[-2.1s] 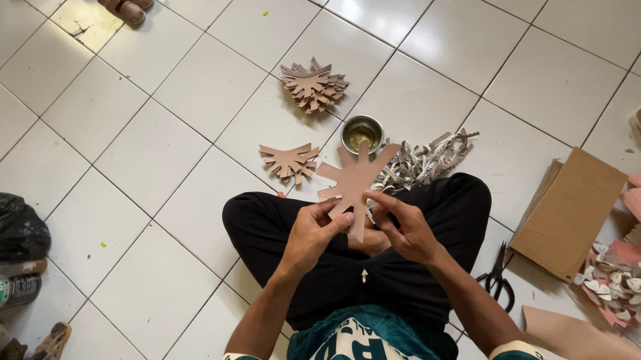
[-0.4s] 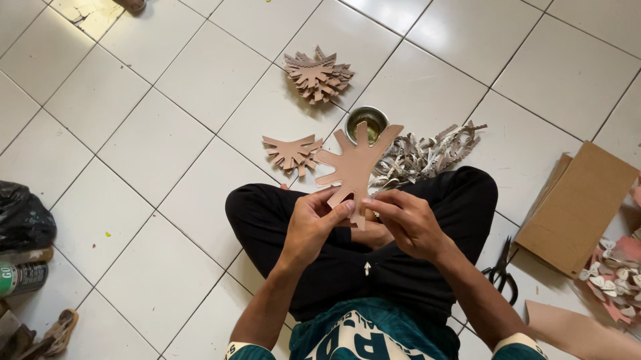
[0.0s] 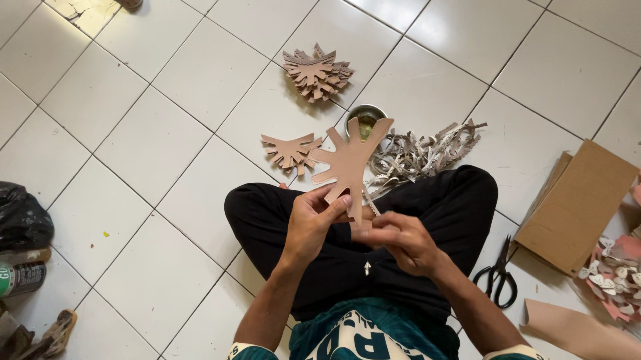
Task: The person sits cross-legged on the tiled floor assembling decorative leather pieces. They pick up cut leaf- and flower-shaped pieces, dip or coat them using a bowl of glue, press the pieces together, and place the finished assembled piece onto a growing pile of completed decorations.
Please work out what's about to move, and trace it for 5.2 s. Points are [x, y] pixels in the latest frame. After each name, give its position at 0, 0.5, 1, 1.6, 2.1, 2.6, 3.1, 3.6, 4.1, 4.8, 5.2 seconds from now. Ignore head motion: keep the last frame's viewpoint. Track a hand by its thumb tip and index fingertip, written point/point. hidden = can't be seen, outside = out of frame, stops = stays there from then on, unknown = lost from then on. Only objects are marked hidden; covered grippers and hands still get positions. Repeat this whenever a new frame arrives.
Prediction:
tan fan-shaped leather cutout: [351, 163] [332, 175] [353, 179] [353, 188] [360, 190] [370, 198] [374, 208] [373, 209] [373, 213] [370, 213] [362, 209]
narrow gray-brown trim strip: hidden hidden [465, 131] [465, 125] [470, 128] [407, 182] [379, 186] [378, 185] [376, 187] [375, 189] [363, 189]
left hand: [347, 198]/[353, 186] [325, 177]/[330, 171] [342, 180]/[339, 176] [340, 184]/[338, 177] [346, 174]/[352, 169] [358, 173]/[361, 162] [364, 181]/[366, 167] [364, 182]/[369, 173] [362, 182]/[367, 175] [359, 179]/[364, 171] [347, 176]/[354, 167]
right hand: [376, 238]/[362, 232] [471, 162]/[489, 144] [437, 129]/[479, 108] [446, 128]/[492, 104] [469, 134]/[513, 111] [410, 184]/[429, 150] [376, 187]/[391, 160] [375, 187]/[391, 160] [374, 188]/[392, 153] [371, 193]/[390, 157] [372, 198]/[383, 165]

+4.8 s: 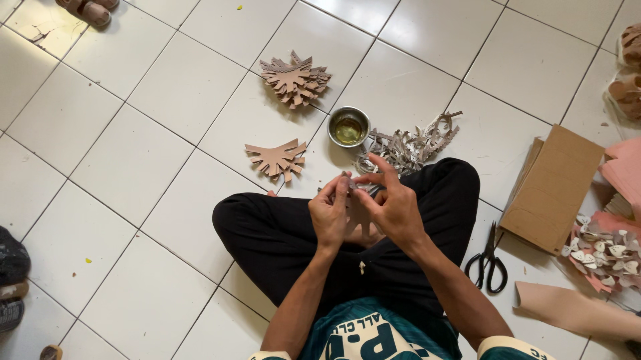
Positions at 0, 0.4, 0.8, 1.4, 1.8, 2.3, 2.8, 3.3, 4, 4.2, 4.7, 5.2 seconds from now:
tan fan-shaped leather cutout: [358, 213] [350, 209] [350, 209] [349, 208] [350, 206] [352, 193] [350, 201] [353, 201] [359, 195] [360, 203] [360, 208] [359, 214]
narrow gray-brown trim strip: [361, 189] [349, 189] [349, 189] [348, 189] [352, 189] [351, 180] [347, 190] [347, 189] [356, 184] [360, 186] [360, 188] [359, 193]
left hand: [344, 180]/[349, 172] [332, 178]/[339, 169] [330, 178]/[337, 169] [337, 181]/[337, 171] [336, 182]/[328, 169] [332, 183]/[331, 173] [342, 196]/[346, 189] [345, 195]/[347, 187] [341, 185]/[333, 167] [355, 192]/[355, 184] [356, 196]/[354, 186] [358, 201]/[355, 193]
right hand: [358, 193]/[373, 156] [358, 198]/[366, 165] [355, 196]/[361, 166] [356, 196]/[360, 167] [367, 195]/[376, 164] [371, 198]/[400, 157] [386, 184]/[407, 146] [387, 181]/[407, 149] [379, 189]/[402, 145] [376, 190]/[396, 142] [372, 191]/[394, 144] [369, 190]/[390, 148]

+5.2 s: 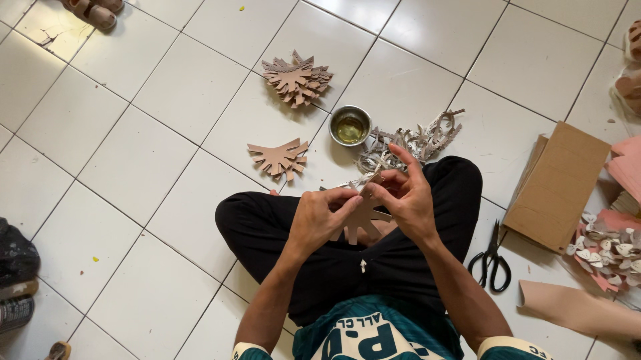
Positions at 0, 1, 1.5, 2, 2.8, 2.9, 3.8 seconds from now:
tan fan-shaped leather cutout: [361, 213] [362, 215] [364, 190] [364, 193] [361, 194] stops
narrow gray-brown trim strip: [361, 192] [365, 194] [366, 179] [365, 182] [366, 183] [366, 183] [360, 182]
left hand: [359, 200]/[356, 192] [365, 200]/[364, 196] [348, 192]/[348, 181] [354, 186]/[354, 183] [341, 179]/[347, 175] [339, 180]/[343, 174] [349, 184]/[352, 177]
right hand: [371, 189]/[391, 147] [376, 185]/[392, 154] [388, 176]/[404, 152] [371, 186]/[391, 158] stops

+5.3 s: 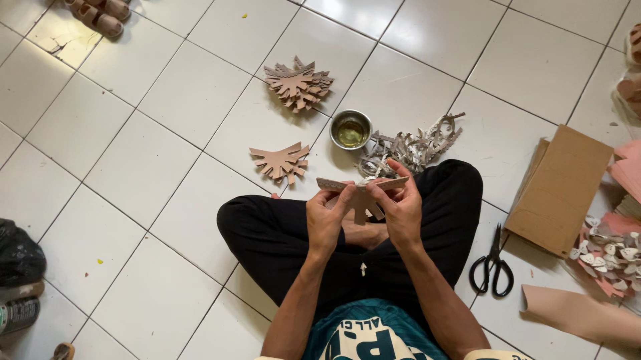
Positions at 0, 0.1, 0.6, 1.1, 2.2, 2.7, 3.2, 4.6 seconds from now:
tan fan-shaped leather cutout: [361, 198] [361, 199] [359, 198] [360, 200] [293, 77] stops
tan fan-shaped leather cutout: [278, 159] [278, 159] [278, 159] [278, 159] [282, 160] [290, 154] [332, 204] [343, 222]
narrow gray-brown trim strip: [361, 186] [362, 187] [362, 187] [364, 188] [293, 70] stops
left hand: [353, 190]/[352, 185] [352, 189]/[354, 185] [343, 185]/[350, 181] [341, 189]/[339, 181] [268, 160]/[261, 161] [280, 155]/[277, 155] [319, 203]/[325, 171] [327, 222]/[342, 181]
right hand: [370, 189]/[389, 162] [369, 189]/[387, 163] [371, 189]/[390, 165] [370, 187]/[388, 165] [338, 151]/[349, 131] [353, 168]/[361, 153] [397, 181]/[367, 159] [393, 221]/[361, 190]

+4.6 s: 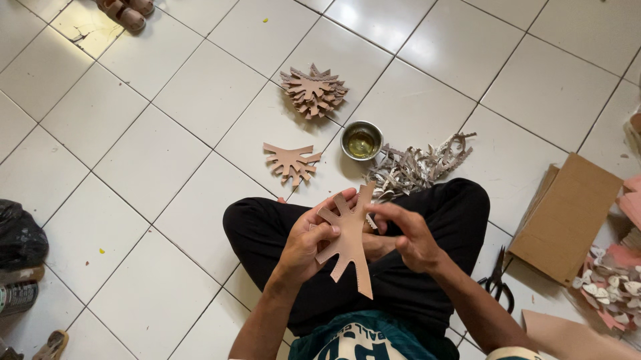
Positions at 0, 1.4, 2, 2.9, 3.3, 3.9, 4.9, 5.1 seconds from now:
tan fan-shaped leather cutout: [351, 233] [352, 192] [355, 195] [354, 183] [352, 182] [353, 185] [347, 180] [326, 172]
left hand: [335, 232]/[352, 192] [344, 213]/[351, 206] [347, 216]/[355, 209] [349, 217]/[353, 207] [348, 218]/[354, 208] [349, 220]/[354, 212] [343, 212]/[349, 203] [337, 203]/[338, 190]
right hand: [401, 237]/[370, 202] [374, 219]/[374, 188] [381, 218]/[371, 202] [377, 226]/[367, 200] [377, 234]/[366, 220] [381, 227]/[367, 213] [379, 243]/[363, 234] [376, 238]/[373, 214]

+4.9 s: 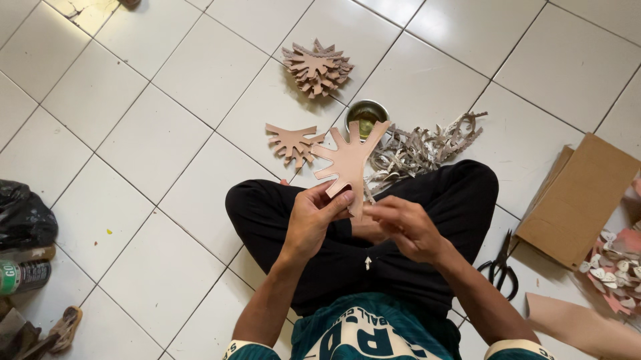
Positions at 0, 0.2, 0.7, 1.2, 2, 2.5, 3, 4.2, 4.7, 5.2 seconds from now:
tan fan-shaped leather cutout: [352, 161] [329, 153] [355, 186] [344, 183] [361, 187] [362, 193] [370, 203] [371, 207] stops
narrow gray-brown trim strip: hidden hidden hidden hidden [476, 109] [475, 124] [371, 174] [367, 179] stops
left hand: [347, 193]/[353, 185] [340, 184]/[341, 171] [346, 188]/[349, 181] [328, 172]/[335, 166] [344, 166]/[353, 165] [348, 165]/[350, 154] [359, 172]/[358, 158] [359, 176]/[360, 165] stops
right hand: [383, 225]/[367, 216] [380, 220]/[377, 196] [382, 197]/[403, 167] [505, 128]/[544, 120] [472, 103]/[511, 93] [472, 119]/[495, 95] [376, 182]/[384, 145] [371, 185]/[382, 148] [371, 185]/[379, 148] [368, 187]/[376, 147]

